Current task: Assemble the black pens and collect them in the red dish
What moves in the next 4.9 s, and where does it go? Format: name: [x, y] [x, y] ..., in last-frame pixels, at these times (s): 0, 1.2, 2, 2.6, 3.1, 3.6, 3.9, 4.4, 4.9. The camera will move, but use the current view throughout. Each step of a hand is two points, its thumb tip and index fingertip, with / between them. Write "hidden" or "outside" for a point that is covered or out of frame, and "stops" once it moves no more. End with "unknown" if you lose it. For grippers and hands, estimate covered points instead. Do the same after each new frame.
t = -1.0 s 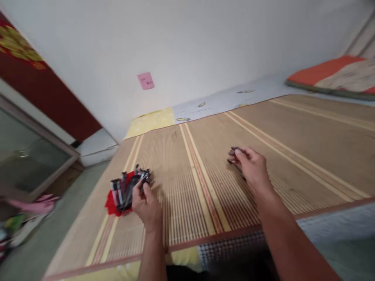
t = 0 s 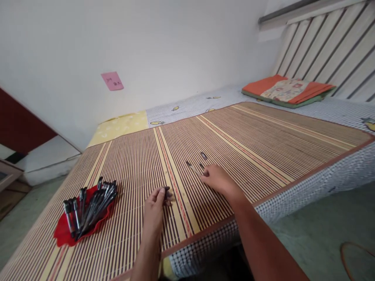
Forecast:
clear pen barrel with black grip: [194, 169] [161, 183] [169, 189] [176, 190] [181, 190] [181, 190] [181, 190] [182, 191] [174, 191]
thin black ink refill: hidden [176, 170] [179, 177] [189, 174] [201, 158] [200, 159] [200, 160] [192, 170] hidden
left hand: [166, 188]/[169, 188] [173, 190]/[175, 187] [181, 196]/[179, 198] [183, 195]/[184, 200] [183, 193]/[189, 201] [183, 193]/[189, 200] [183, 193]/[187, 197] [183, 194]/[189, 198] [176, 192]/[186, 199]
right hand: [202, 178]/[204, 181] [177, 177]/[180, 179] [184, 165]/[181, 167] [189, 163]/[189, 165] [208, 146]/[207, 149] [206, 147]/[205, 150] [206, 148]/[204, 149] [196, 156]/[192, 156] [189, 164]/[182, 162]

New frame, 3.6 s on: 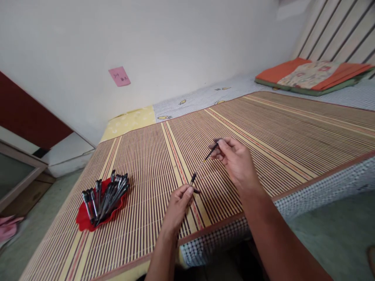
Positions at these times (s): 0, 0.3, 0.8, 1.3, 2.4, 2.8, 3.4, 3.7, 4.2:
thin black ink refill: [211, 152] [211, 153] [202, 163] hidden hidden hidden hidden hidden hidden
right hand: [218, 140]/[216, 142] [218, 140]/[216, 142] [207, 148]/[203, 149] [199, 157]/[192, 155] [192, 165]/[190, 168] [192, 164]/[194, 169] [193, 166]/[191, 168] [192, 165]/[195, 170] [192, 167]/[191, 169]

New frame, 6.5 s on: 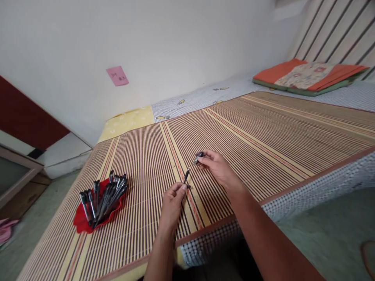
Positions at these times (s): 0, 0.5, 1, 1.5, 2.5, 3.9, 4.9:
clear pen barrel with black grip: [185, 180] [186, 180] [186, 181] [184, 180] [186, 181] [203, 243] hidden
clear and black pen cap: [198, 158] [197, 160] [194, 164] [188, 170] hidden hidden hidden
bunch of black pens: [104, 197] [104, 197] [104, 197] [104, 197] [104, 197] [124, 230] [142, 225]
red scalloped dish: [100, 205] [100, 205] [100, 205] [100, 205] [100, 205] [127, 234] [143, 229]
left hand: [188, 184]/[189, 191] [190, 186]/[190, 189] [190, 186]/[190, 189] [187, 184]/[188, 190] [153, 189]/[156, 192] [134, 241]/[132, 253] unknown
right hand: [197, 159]/[197, 158] [196, 160]/[195, 159] [194, 165]/[193, 163] [186, 173]/[186, 173] [182, 175]/[184, 176] [197, 238]/[199, 230] [163, 206]/[168, 206]

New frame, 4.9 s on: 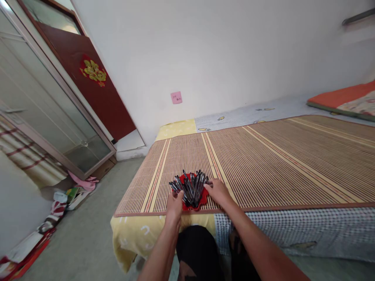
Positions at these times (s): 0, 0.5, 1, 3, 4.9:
right hand: [205, 184]/[207, 186] [198, 184]/[200, 182] [187, 188]/[190, 184] [190, 190]/[190, 180] [187, 186]/[189, 183]

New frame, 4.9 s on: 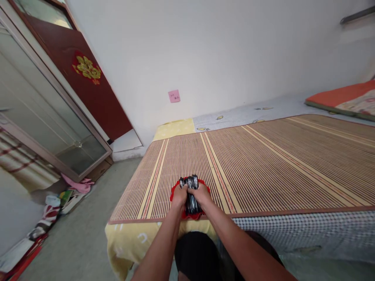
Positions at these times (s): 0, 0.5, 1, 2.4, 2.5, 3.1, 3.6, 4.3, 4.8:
bunch of black pens: [190, 193] [190, 193] [189, 194] [178, 184] [178, 184] [178, 184] [178, 184] [175, 184] [178, 182]

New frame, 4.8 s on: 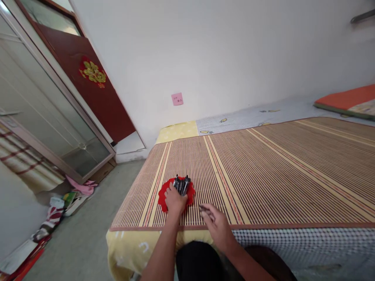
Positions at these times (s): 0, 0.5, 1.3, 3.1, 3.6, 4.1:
bunch of black pens: [181, 187] [174, 192] [167, 175] [184, 186] [211, 189] [223, 179]
left hand: [185, 194]/[172, 183] [179, 190]/[175, 189] [174, 180]/[168, 175] [181, 193]/[178, 178] [205, 194]/[202, 178] [227, 185]/[220, 174]
right hand: [202, 210]/[197, 204] [177, 185]/[176, 190] [168, 179]/[168, 171] [177, 189]/[178, 185] [203, 190]/[200, 183] [224, 181]/[220, 175]

